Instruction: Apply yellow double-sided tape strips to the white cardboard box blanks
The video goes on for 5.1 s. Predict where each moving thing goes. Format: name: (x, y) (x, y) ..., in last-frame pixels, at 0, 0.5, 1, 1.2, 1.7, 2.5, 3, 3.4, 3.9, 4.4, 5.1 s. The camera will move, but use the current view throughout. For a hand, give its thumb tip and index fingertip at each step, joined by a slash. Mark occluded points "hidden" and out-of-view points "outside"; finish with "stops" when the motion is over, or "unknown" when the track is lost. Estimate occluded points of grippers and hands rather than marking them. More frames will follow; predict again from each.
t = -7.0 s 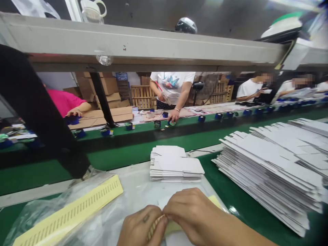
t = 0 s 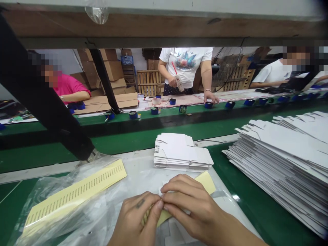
yellow sticker backing strip: (177, 202) (139, 168) hidden hidden hidden outside (188, 245) outside outside stops
left hand: (158, 202)/(164, 207) (127, 179)/(127, 183) (180, 234)/(173, 245) (181, 236)/outside (185, 241)/(177, 244) (184, 241)/(176, 244) (182, 238)/(176, 244) (183, 243)/(176, 244) (182, 240)/(176, 244) (182, 239)/(175, 245) (180, 238)/outside
right hand: (167, 202)/(160, 207) (188, 166)/(187, 171) (176, 187)/(176, 193) (176, 188)/(175, 195) (175, 189)/(174, 195) (176, 188)/(171, 196) (175, 185)/(167, 183) (172, 180)/(171, 181) (172, 190)/(172, 194) stops

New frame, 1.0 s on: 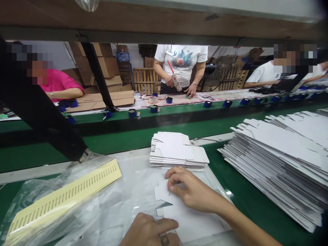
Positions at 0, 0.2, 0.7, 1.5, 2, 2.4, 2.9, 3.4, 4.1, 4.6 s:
left hand: (175, 234)/(169, 245) (177, 236)/outside (181, 241)/(172, 244) (180, 242)/(172, 244) (178, 239)/(172, 244) (179, 243)/(172, 244) (177, 240)/(171, 244) (177, 239)/(171, 245) (176, 238)/outside (177, 242)/outside
right hand: (172, 186)/(172, 193) (172, 187)/(171, 194) (172, 188)/(170, 195) (172, 187)/(168, 196) (171, 184)/(163, 182) (169, 179)/(167, 181) (168, 190)/(168, 194) (169, 189)/(169, 197) (169, 188)/(168, 196) (169, 188)/(166, 196)

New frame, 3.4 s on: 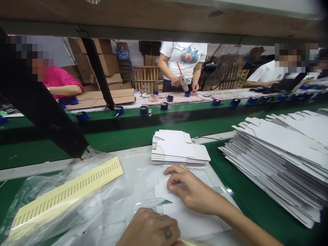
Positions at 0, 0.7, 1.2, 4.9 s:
right hand: (171, 186)/(171, 194) (170, 185)/(169, 193) (171, 185)/(167, 193) (189, 164)/(186, 137)

